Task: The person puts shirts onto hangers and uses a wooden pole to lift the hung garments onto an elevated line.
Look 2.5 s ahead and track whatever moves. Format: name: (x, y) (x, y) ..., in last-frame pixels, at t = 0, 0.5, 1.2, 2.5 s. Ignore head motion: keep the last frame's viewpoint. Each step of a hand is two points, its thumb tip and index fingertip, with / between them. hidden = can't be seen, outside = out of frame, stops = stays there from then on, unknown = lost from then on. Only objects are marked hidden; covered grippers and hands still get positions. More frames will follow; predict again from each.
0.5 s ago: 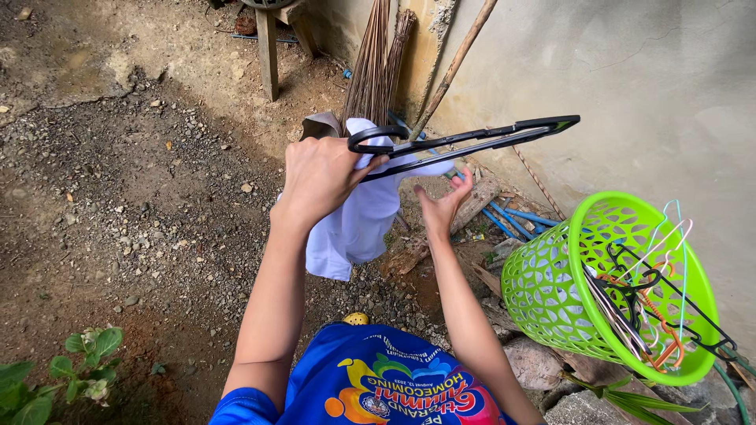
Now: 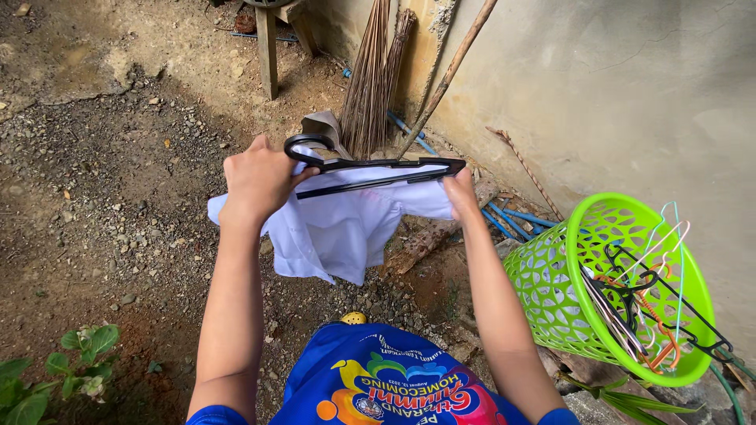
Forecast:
black plastic hanger: (348, 166) (379, 166) (377, 170) (369, 174)
left hand: (317, 174)/(284, 174) (353, 149)/(340, 149) (365, 162)/(330, 163) (359, 167)/(323, 171)
right hand: (438, 172)/(431, 163) (442, 191)/(437, 192) (458, 185)/(461, 168) (442, 186)/(445, 171)

